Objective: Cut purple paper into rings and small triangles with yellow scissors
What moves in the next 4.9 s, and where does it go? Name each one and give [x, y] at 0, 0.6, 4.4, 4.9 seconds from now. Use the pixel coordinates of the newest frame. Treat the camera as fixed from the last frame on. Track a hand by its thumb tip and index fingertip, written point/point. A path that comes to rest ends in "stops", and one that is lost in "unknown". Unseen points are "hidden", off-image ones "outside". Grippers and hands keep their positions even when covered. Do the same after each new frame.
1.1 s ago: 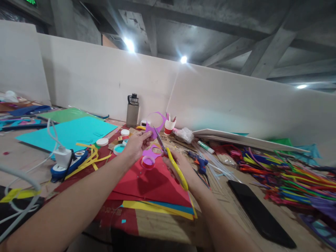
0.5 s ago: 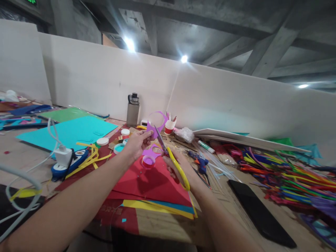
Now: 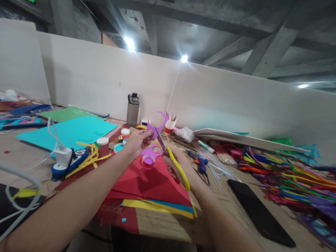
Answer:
purple paper piece: [153, 130] [153, 130] [157, 135] [157, 135]
left hand: [154, 131]/[152, 133] [154, 132]/[152, 133] [157, 136]/[154, 137] [158, 137]/[155, 138]

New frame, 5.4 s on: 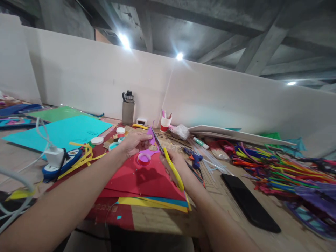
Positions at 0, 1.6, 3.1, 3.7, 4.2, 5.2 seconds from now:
yellow-handled scissors: [166, 156] [172, 147] [174, 149] [170, 151] [174, 150] [173, 152]
purple paper piece: [151, 137] [161, 153] [154, 127] [152, 125] [152, 128] [155, 130]
left hand: [153, 137]/[150, 138] [158, 159]/[159, 162] [154, 127]/[153, 126] [150, 125]/[149, 125] [152, 127]/[149, 128] [155, 130]/[157, 129]
right hand: [161, 157]/[158, 158] [161, 153]/[164, 144] [166, 148]/[164, 147] [163, 150]/[160, 151] [167, 148]/[165, 150] [164, 150]/[164, 154]

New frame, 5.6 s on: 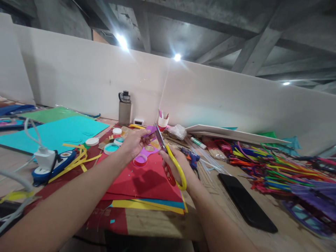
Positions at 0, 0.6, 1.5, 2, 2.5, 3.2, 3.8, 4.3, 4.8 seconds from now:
yellow-handled scissors: [168, 153] [168, 153] [167, 154] [169, 150] [170, 148] [180, 148] stops
purple paper piece: [151, 132] [151, 131] [150, 132] [152, 133] [160, 156] [166, 146] stops
left hand: [150, 132]/[152, 130] [150, 132]/[151, 130] [150, 133]/[149, 131] [151, 135]/[152, 133] [158, 157]/[159, 159] [167, 149]/[165, 151] stops
right hand: [159, 152]/[158, 154] [159, 152]/[160, 155] [158, 153]/[160, 156] [162, 148]/[162, 149] [163, 154]/[162, 145] [168, 148]/[171, 141] [168, 148]/[171, 141] [168, 147]/[170, 139] [168, 147]/[169, 139]

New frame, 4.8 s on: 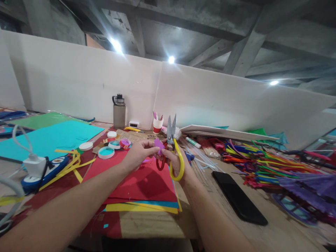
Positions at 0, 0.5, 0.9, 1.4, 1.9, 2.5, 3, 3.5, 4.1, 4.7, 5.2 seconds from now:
yellow-handled scissors: [173, 148] [174, 148] [174, 148] [173, 148] [173, 148] [172, 147] [170, 148] [161, 151] [173, 147] stops
purple paper piece: [159, 145] [160, 145] [160, 145] [160, 145] [160, 145] [159, 146] [152, 141] [147, 135] [157, 143] stops
left hand: [160, 149]/[159, 152] [161, 149]/[159, 153] [161, 149]/[160, 152] [162, 148]/[159, 152] [161, 149]/[160, 152] [162, 148]/[160, 151] [156, 141]/[152, 143] [149, 134]/[146, 137] [160, 144]/[158, 148] stops
right hand: [160, 149]/[162, 140] [161, 149]/[162, 141] [161, 149]/[163, 142] [161, 149]/[164, 141] [161, 148]/[163, 141] [160, 150]/[164, 143] [163, 142]/[162, 144] [154, 150]/[155, 153] [161, 147]/[164, 141] [161, 148]/[163, 142] [160, 149]/[163, 142]

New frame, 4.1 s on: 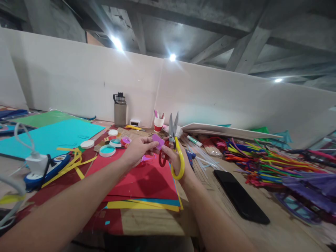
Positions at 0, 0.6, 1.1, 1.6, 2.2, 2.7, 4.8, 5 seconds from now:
yellow-handled scissors: [175, 145] [174, 145] [174, 146] [173, 146] [168, 146] [172, 147] [161, 153] [161, 154]
purple paper piece: [158, 141] [158, 142] [159, 143] [159, 144] [152, 137] [158, 144] [145, 130] [145, 130]
left hand: [161, 142]/[159, 146] [162, 144]/[158, 148] [162, 145]/[160, 148] [163, 145]/[159, 148] [156, 138]/[153, 139] [161, 145]/[160, 148] [148, 131]/[146, 134] [147, 131]/[146, 134]
right hand: [162, 145]/[165, 140] [162, 146]/[164, 140] [161, 147]/[164, 140] [161, 148]/[163, 141] [159, 144]/[160, 144] [162, 149]/[164, 141] [151, 154]/[151, 152] [151, 154]/[151, 153]

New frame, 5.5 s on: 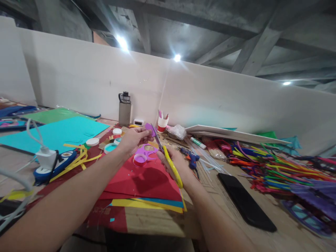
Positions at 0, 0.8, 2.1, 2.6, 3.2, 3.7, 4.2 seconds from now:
yellow-handled scissors: [165, 154] [165, 154] [165, 155] [169, 150] [174, 144] [172, 145] [178, 144]
purple paper piece: [150, 130] [149, 130] [151, 132] [151, 132] [159, 146] [161, 156] [163, 154]
left hand: [153, 131]/[151, 133] [154, 131]/[151, 133] [154, 134]/[153, 134] [154, 134]/[153, 134] [161, 150]/[160, 151] [160, 159]/[163, 161] [167, 155]/[168, 157]

